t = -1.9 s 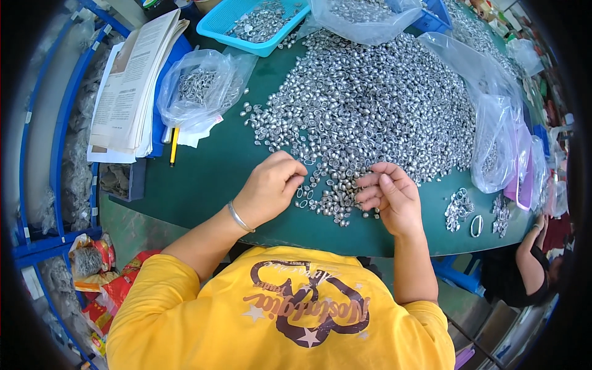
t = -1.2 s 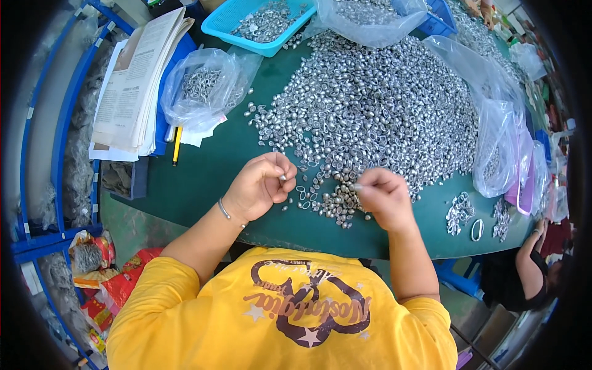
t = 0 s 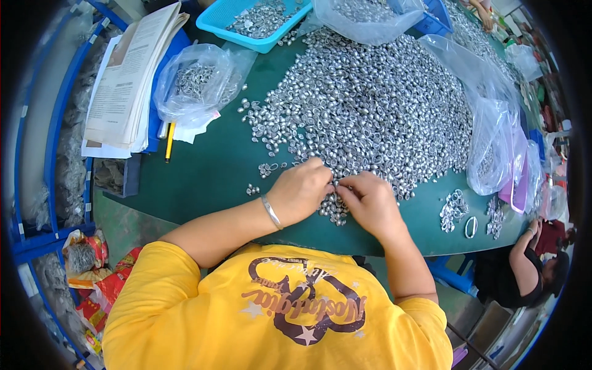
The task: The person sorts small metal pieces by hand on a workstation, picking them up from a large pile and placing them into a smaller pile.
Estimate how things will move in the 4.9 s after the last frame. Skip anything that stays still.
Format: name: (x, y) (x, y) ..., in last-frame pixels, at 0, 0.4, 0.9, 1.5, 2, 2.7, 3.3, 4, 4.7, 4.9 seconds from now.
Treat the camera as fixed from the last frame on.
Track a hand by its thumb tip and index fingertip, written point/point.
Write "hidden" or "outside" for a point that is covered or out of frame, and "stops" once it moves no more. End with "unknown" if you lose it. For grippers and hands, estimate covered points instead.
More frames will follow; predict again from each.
left hand: (329, 188)/(325, 182) (313, 187)/(315, 178) (296, 183)/(300, 177) (324, 184)/(324, 181) (319, 182)/(322, 175) (306, 177)/(312, 172) (312, 183)/(314, 179) (238, 67)/(245, 60) (247, 122)/(247, 120) (239, 115)/(237, 113)
right hand: (345, 187)/(343, 182) (339, 195)/(338, 188) (372, 175)/(366, 186) (365, 178)/(359, 182) (346, 183)/(344, 177) (337, 181)/(336, 176) (325, 184)/(325, 177) (378, 162)/(354, 154) (276, 127)/(279, 125) (259, 111)/(260, 110)

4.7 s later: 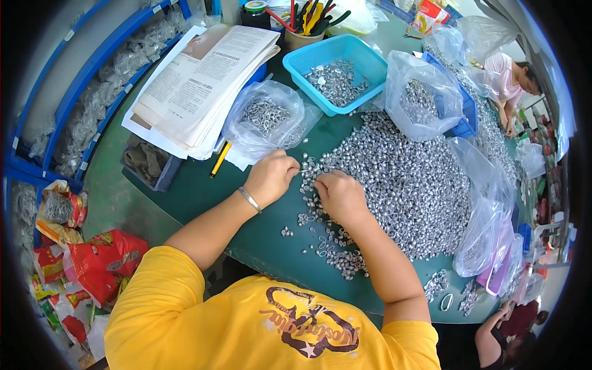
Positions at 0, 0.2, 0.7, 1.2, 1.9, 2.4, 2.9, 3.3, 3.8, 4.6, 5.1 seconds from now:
small silver metal piece: (305, 141) (305, 141) (305, 141) (305, 141) (305, 141) (305, 141) (305, 141) (306, 140) (332, 166) hidden hidden
left hand: (296, 170)/(296, 168) (293, 162)/(291, 160) (295, 162)/(292, 157) (282, 169)/(283, 159) (299, 168)/(301, 168) (276, 145)/(277, 151) (276, 145)/(276, 150) (276, 144)/(277, 149) (314, 186)/(312, 183) (309, 178)/(308, 170) (293, 186)/(294, 180)
right hand: (319, 184)/(321, 183) (311, 165)/(311, 165) (326, 166)/(326, 165) (328, 178)/(328, 174) (325, 186)/(326, 182) (315, 155)/(319, 155) (317, 165)/(314, 156) (309, 143)/(316, 137) (343, 161)/(336, 160) (329, 192)/(328, 186) (338, 194)/(335, 195)

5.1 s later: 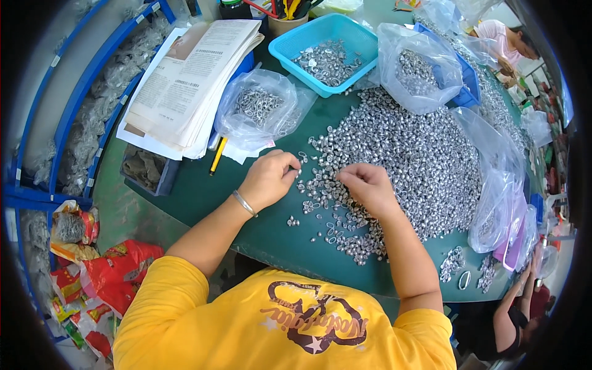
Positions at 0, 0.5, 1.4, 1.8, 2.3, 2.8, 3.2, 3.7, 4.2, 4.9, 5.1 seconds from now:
handful of silver metal pieces: hidden hidden hidden (285, 182) hidden hidden hidden (271, 189) hidden hidden hidden
left hand: (295, 173)/(296, 167) (293, 171)/(294, 166) (303, 175)/(302, 171) (300, 185)/(304, 178) (304, 193)/(310, 198) (308, 185)/(304, 181) (309, 195)/(309, 191) (294, 188)/(293, 186) (296, 201)/(298, 195) (294, 197)/(297, 195) (299, 193)/(303, 193)
right hand: (342, 177)/(340, 178) (340, 167)/(339, 168) (359, 175)/(355, 176) (325, 190)/(326, 188) (353, 199)/(348, 196) (326, 200)/(326, 196) (333, 210)/(330, 209) (332, 215)/(331, 209) (336, 203)/(335, 197) (369, 189)/(363, 186) (338, 185)/(335, 188)

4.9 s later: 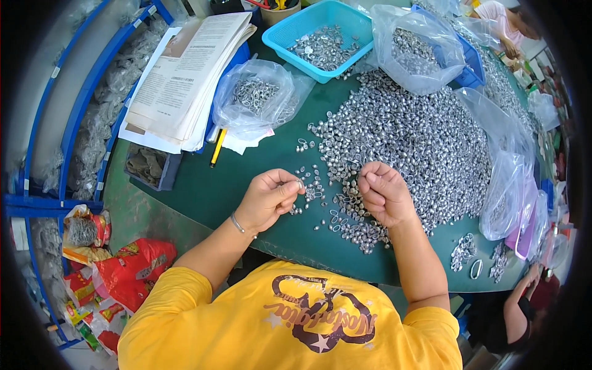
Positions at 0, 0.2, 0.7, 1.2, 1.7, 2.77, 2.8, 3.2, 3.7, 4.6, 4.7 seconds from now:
handful of silver metal pieces: hidden hidden hidden (287, 181) hidden hidden hidden hidden hidden (313, 209) (313, 209)
left hand: (294, 184)/(298, 183) (299, 180)/(303, 180) (301, 183)/(315, 177) (283, 171)/(292, 168) (317, 186)/(315, 182) (323, 188)/(325, 187) (322, 188)/(323, 188) (331, 196)/(341, 196) (330, 197)/(327, 198) (332, 193)/(339, 196) (333, 191)/(340, 193)
right hand: (371, 174)/(364, 170) (340, 171)/(337, 174) (338, 178)/(339, 180) (376, 177)/(374, 169) (348, 186)/(342, 180) (355, 192)/(354, 188) (354, 193)/(353, 189) (365, 206)/(360, 204) (360, 195)/(358, 193) (357, 193)/(359, 197) (367, 191)/(364, 196)

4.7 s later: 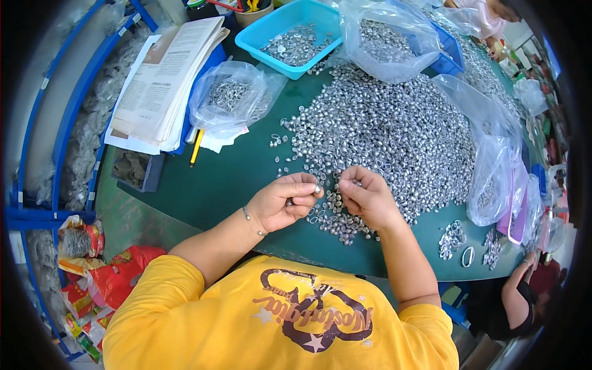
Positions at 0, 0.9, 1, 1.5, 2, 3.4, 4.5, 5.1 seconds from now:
handful of silver metal pieces: (289, 202) (289, 202) (291, 205) (291, 203) (268, 181) hidden hidden hidden
left hand: (308, 184)/(315, 185) (306, 183)/(312, 182) (308, 184)/(315, 184) (305, 186)/(313, 187) (276, 159)/(280, 168) (327, 182)/(327, 178) (328, 172)/(333, 175) (307, 159)/(316, 162)
right hand: (343, 182)/(340, 187) (335, 192)/(333, 188) (338, 198)/(337, 194) (340, 182)/(340, 178) (329, 171)/(328, 170) (335, 185)/(333, 176) (336, 180)/(336, 172) (340, 178)/(332, 170)

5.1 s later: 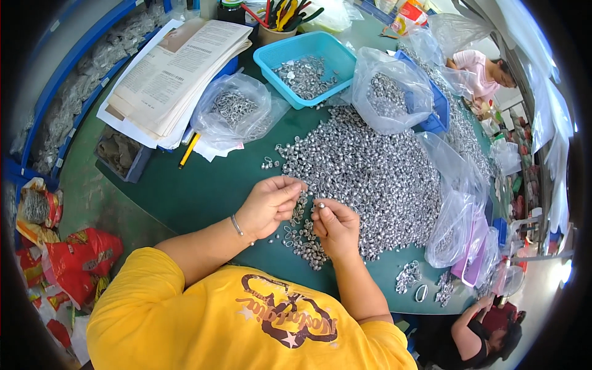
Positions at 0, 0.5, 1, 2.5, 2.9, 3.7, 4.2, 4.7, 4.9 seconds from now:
left hand: (297, 186)/(304, 190) (340, 224)/(342, 219) (280, 179)/(284, 175) (284, 223)/(284, 219) (286, 224)/(287, 220) (288, 207)/(288, 203) (283, 232)/(285, 227) (287, 239)/(287, 236) (289, 231)/(290, 228)
right hand: (322, 209)/(316, 201) (339, 202)/(331, 199) (442, 98)/(432, 99) (304, 223)/(304, 221) (303, 238)/(303, 235) (307, 235)/(308, 236) (313, 244)/(311, 244) (316, 242)/(317, 241) (328, 231)/(331, 230)

